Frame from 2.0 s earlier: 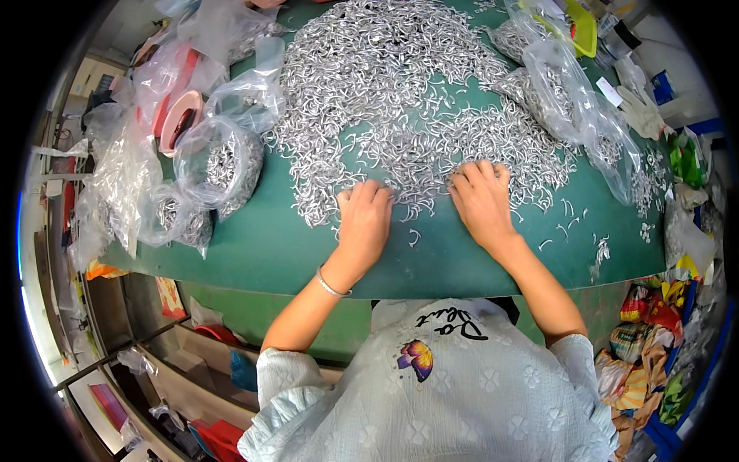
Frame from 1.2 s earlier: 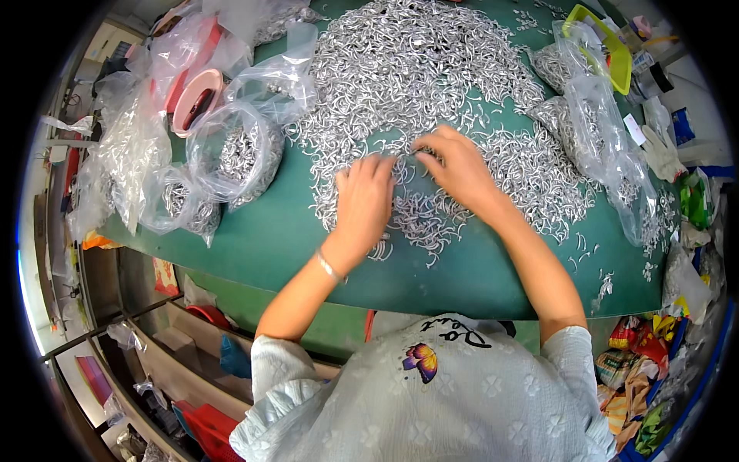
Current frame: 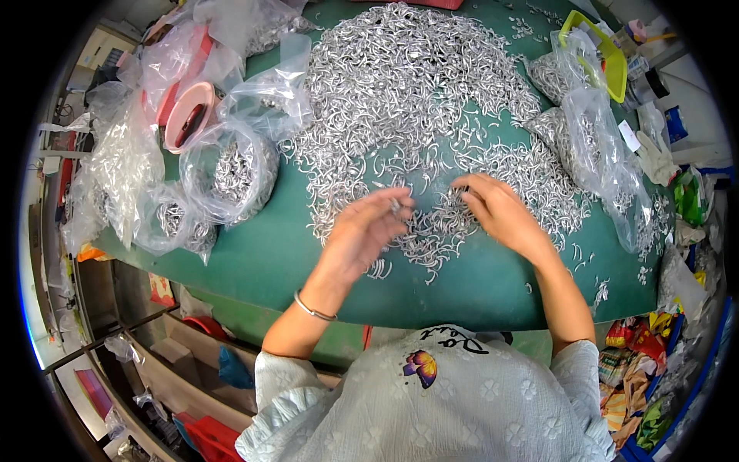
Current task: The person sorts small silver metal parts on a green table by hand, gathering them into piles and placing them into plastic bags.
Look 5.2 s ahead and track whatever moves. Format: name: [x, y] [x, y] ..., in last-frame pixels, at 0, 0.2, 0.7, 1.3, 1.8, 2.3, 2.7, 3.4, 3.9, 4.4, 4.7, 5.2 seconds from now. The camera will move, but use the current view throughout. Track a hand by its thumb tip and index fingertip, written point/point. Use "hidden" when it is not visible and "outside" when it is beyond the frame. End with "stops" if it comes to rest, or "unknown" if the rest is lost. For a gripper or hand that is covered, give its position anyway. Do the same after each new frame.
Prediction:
small bunch of silver metal parts: [395, 206] [415, 225] [409, 232] [406, 238] [392, 242] [395, 249] hidden hidden hidden hidden hidden hidden
small silver metal part: hidden hidden hidden hidden hidden hidden hidden [483, 144] [478, 133] [501, 144] [608, 152] [608, 147]
left hand: [388, 198]/[406, 193] [408, 200]/[429, 200] [407, 220]/[422, 211] [404, 228]/[415, 216] [391, 232]/[402, 218] [392, 239]/[403, 224] [388, 245]/[397, 230] [390, 246]/[401, 230] [392, 246]/[402, 229] [393, 247]/[402, 229] [389, 245]/[396, 227] [386, 245]/[393, 229]
right hand: [463, 201]/[455, 191] [426, 219]/[412, 206] [423, 169]/[419, 119] [418, 188]/[417, 152] [478, 199]/[478, 185] [405, 182]/[402, 143] [447, 209]/[443, 192] [484, 153]/[478, 142] [476, 142]/[476, 130] [505, 146]/[504, 136] [598, 151]/[599, 143] [608, 139]/[611, 133]

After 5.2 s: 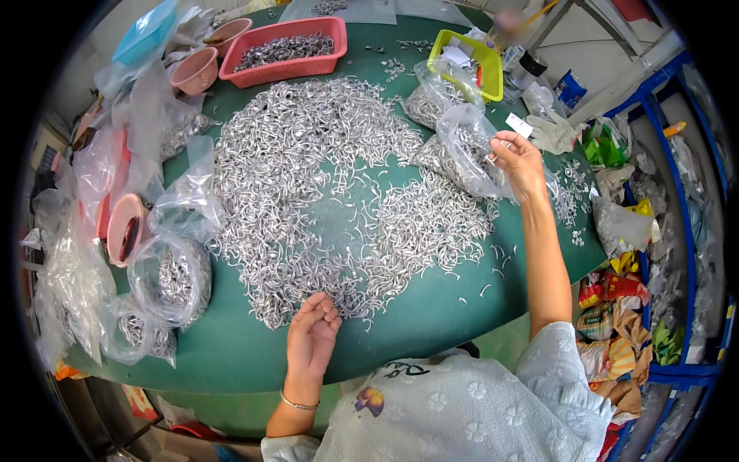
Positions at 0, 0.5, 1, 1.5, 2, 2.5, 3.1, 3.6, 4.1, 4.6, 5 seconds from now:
small silver metal part: [494, 148] [484, 145] [473, 124] hidden hidden hidden hidden hidden hidden hidden hidden
small silver metal part: hidden hidden hidden hidden [356, 161] [380, 174] [574, 223] [533, 190] [565, 222] hidden hidden
left hand: [321, 310]/[322, 295] [322, 309]/[322, 294] [324, 307]/[325, 294] [327, 312]/[328, 297] [332, 313]/[333, 297] [341, 318]/[342, 302] [346, 320]/[344, 302] [356, 323]/[355, 305] [362, 322]/[361, 303] [362, 324]/[358, 304] [366, 324]/[365, 306]
right hand: [492, 141]/[494, 134] [484, 149]/[484, 138] [473, 129]/[465, 119] [339, 185]/[350, 169] [351, 171]/[360, 169] [376, 180]/[383, 179] [571, 218]/[568, 220] [527, 193]/[533, 192] [563, 225]/[566, 216] [561, 218]/[566, 209] [542, 215]/[545, 214]

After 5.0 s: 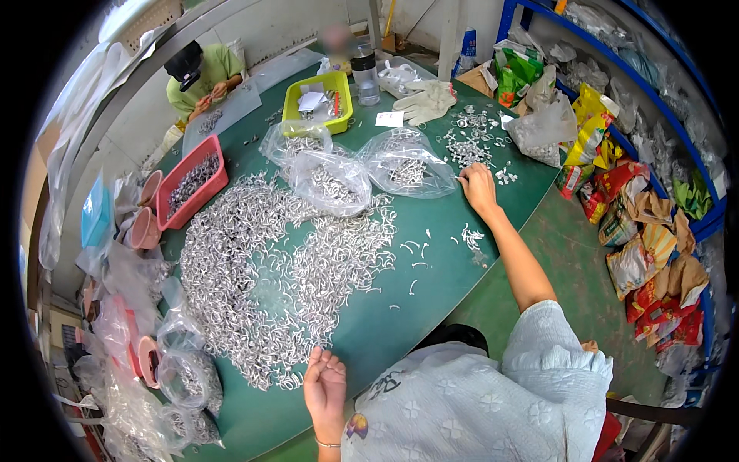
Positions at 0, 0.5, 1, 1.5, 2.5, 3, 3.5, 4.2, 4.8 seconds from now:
small bunch of silver metal parts: hidden hidden [313, 376] [277, 395] hidden hidden hidden hidden hidden
handful of curved silver metal parts: hidden hidden hidden hidden [233, 275] [237, 274] [254, 275] [274, 257] [281, 230]
left hand: [322, 362]/[317, 349] [333, 357]/[329, 344] [305, 373]/[298, 358] [272, 394]/[261, 385] [283, 413]/[281, 405] stops
right hand: [461, 179]/[463, 176] [462, 169]/[462, 162] [263, 296]/[234, 273] [252, 293]/[215, 285] [248, 285]/[218, 277] [251, 286]/[222, 278] [266, 286]/[240, 278] [276, 260]/[268, 247] [265, 225]/[266, 220]

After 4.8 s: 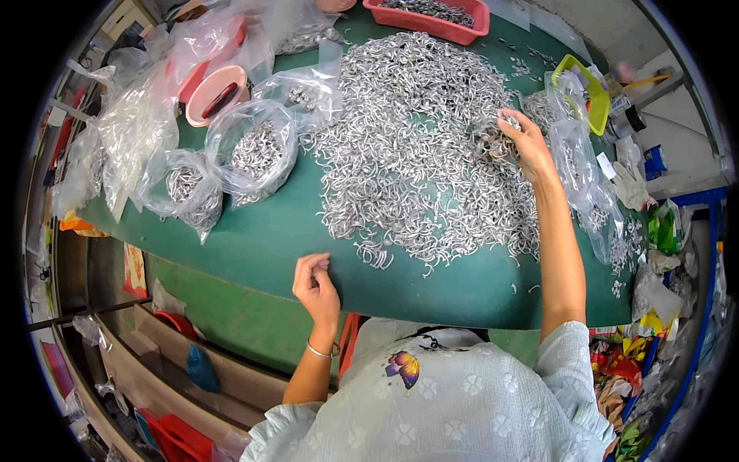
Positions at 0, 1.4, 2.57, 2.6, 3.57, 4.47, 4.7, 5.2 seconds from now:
right hand: [497, 119]/[492, 114] [448, 166]/[451, 161] [424, 222]/[426, 219] [424, 228]/[426, 224] [477, 185]/[477, 179] [458, 166]/[460, 165] [473, 152]/[471, 156] [468, 201]/[465, 195]

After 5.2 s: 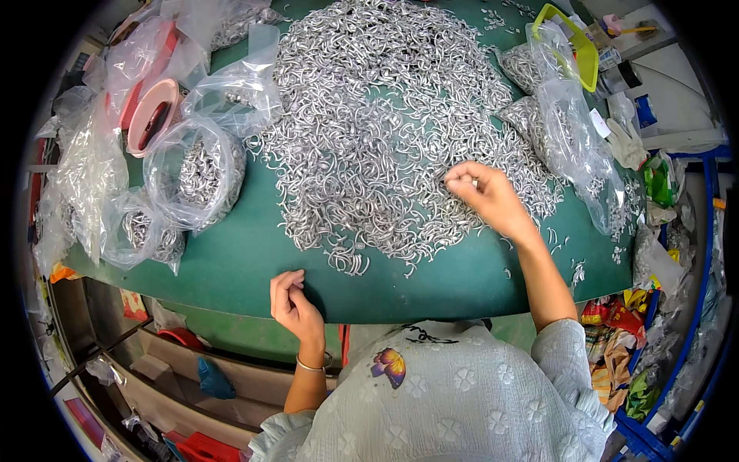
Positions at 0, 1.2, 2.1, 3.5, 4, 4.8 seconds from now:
left hand: [290, 280]/[301, 273] [270, 270]/[279, 257] [259, 255]/[266, 242] [321, 247]/[315, 233] [316, 245]/[311, 220] [323, 258]/[318, 234]
right hand: [448, 183]/[444, 175] [615, 258]/[618, 251] [619, 196]/[620, 193] [382, 250]/[372, 220] [451, 249]/[448, 242] [439, 237]/[454, 205]

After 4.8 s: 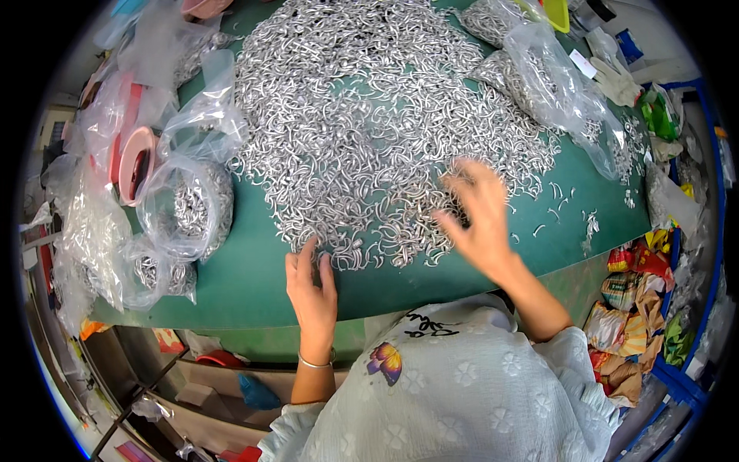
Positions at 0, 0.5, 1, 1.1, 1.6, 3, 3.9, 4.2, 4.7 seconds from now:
left hand: [326, 257]/[316, 235] [443, 158]/[451, 123] [435, 138]/[443, 109] [424, 143]/[435, 116] [379, 160]/[393, 136] [383, 186]/[388, 162] [333, 189]/[344, 161] [327, 194]/[337, 164] [315, 189]/[325, 161]
right hand: [437, 214]/[445, 179] [426, 255]/[423, 220] [445, 157]/[454, 116] [443, 176]/[447, 133] [424, 180]/[419, 140] [405, 151]/[402, 144] [376, 142]/[375, 138] [385, 142]/[386, 133] [614, 201]/[615, 202]

